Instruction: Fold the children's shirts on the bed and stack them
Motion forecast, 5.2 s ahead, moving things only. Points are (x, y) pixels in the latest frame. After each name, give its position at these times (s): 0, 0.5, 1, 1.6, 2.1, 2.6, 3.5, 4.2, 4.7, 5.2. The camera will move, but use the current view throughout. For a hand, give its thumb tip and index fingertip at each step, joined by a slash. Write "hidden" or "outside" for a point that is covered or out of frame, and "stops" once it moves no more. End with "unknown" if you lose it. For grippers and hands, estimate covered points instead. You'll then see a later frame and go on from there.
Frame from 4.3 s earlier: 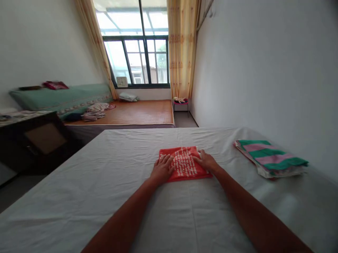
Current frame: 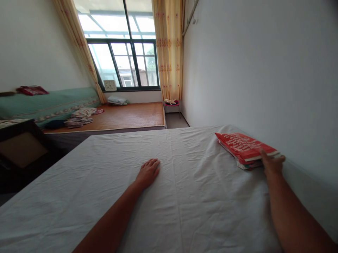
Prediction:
red shirt with white lettering: (246, 147) hidden hidden (170, 134) (90, 199) (101, 192) (84, 185) (59, 188) (77, 190) (60, 198)
green and pink striped shirt: (254, 164) (254, 164) (214, 169) (162, 176) (92, 172) (93, 175) (113, 165) (104, 165) (116, 176) (73, 219)
rust brown shirt: hidden hidden hidden hidden (128, 173) (163, 180) stops
light pink shirt: hidden hidden hidden hidden (91, 189) (90, 191) (130, 173) (129, 195) stops
off-white shirt: (245, 167) (245, 167) (216, 171) (152, 180) (94, 191) (91, 195) (104, 202) (104, 202) (104, 202) (98, 186)
left hand: (158, 169)/(160, 162) (158, 169)/(160, 162) (158, 169)/(161, 162) (138, 147)/(143, 141) (92, 181)/(97, 171) (94, 182)/(98, 178) (40, 168)/(41, 167) (46, 181)/(39, 179) (56, 188)/(60, 187) (47, 178)/(50, 168)

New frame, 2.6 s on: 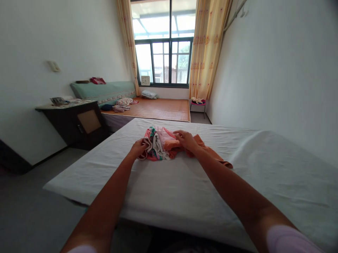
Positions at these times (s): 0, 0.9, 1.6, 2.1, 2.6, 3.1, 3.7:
red shirt with white lettering: (150, 153) (146, 143) (132, 140) (139, 146) (135, 145) (136, 148) (136, 148)
green and pink striped shirt: (153, 137) (163, 135) (166, 129) (177, 136) (170, 143) stops
light pink shirt: (166, 138) (188, 135) (189, 148) stops
off-white shirt: (157, 146) (166, 152) (166, 152) (166, 152) (163, 141) (159, 131) (153, 136)
left hand: (148, 145)/(149, 144) (127, 124)/(125, 124) (127, 133)/(122, 131) (130, 140)/(130, 141) (131, 130)/(130, 126) (131, 137)/(132, 134) (143, 128)/(143, 127)
right hand: (176, 135)/(173, 134) (196, 120)/(195, 121) (178, 113)/(176, 113) (200, 99)/(199, 93) unknown

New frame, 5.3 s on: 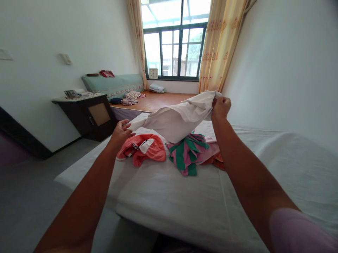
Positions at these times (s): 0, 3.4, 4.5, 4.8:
rust brown shirt: (217, 161) (147, 129) stops
light pink shirt: (210, 152) (222, 157) (221, 157) (220, 150)
off-white shirt: (177, 118) (176, 129) stops
left hand: (134, 127)/(131, 122) (145, 127)/(145, 119) (201, 147)/(201, 149) (181, 132)/(179, 132)
right hand: (216, 93)/(214, 96) (239, 132)/(238, 132) (239, 146)/(237, 144) unknown

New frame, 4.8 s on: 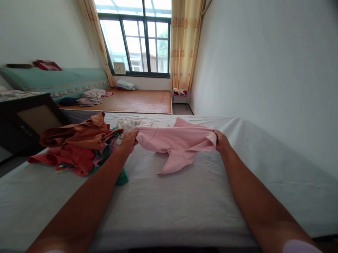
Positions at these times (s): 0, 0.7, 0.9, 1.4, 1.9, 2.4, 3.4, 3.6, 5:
light pink shirt: (177, 143) (175, 141) (171, 139) (173, 142) (166, 138) (174, 142) (177, 147) (177, 146) (184, 137)
left hand: (140, 130)/(139, 130) (153, 149)/(157, 144) (150, 144)/(155, 143) (168, 157)/(169, 150) (153, 132)/(156, 132) (137, 102)/(140, 104) (150, 143)/(151, 141) (147, 146)/(150, 145) (151, 136)/(150, 133)

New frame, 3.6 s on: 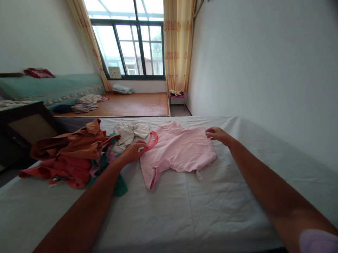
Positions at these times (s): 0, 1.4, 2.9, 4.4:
light pink shirt: (177, 150) (184, 140) (178, 152) (176, 155)
left hand: (146, 152)/(149, 150) (149, 140)/(149, 138) (153, 160)/(152, 161) (148, 149)/(156, 147)
right hand: (207, 134)/(206, 134) (214, 145)/(214, 141) (209, 160)/(212, 161) (192, 138)/(185, 135)

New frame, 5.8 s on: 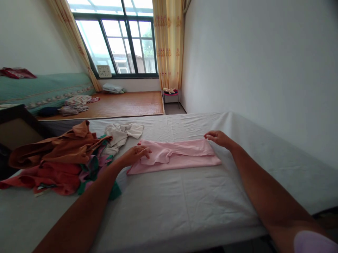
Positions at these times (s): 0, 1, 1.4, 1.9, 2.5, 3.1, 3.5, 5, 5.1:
light pink shirt: (175, 155) (175, 155) (175, 154) (175, 153) (173, 153) (173, 153) (176, 153) hidden (152, 156)
left hand: (149, 150)/(149, 159) (144, 145)/(148, 144) (144, 143)/(146, 142) (153, 148)/(157, 144) (148, 150)/(148, 153) (160, 154)/(164, 155) (162, 162)/(168, 157) unknown
right hand: (206, 138)/(203, 138) (202, 142)/(201, 142) (204, 136)/(203, 135) (194, 135)/(190, 132) (191, 144)/(190, 138) (184, 151)/(178, 147) (203, 140)/(206, 136) (151, 135)/(151, 139) (156, 137)/(155, 140)

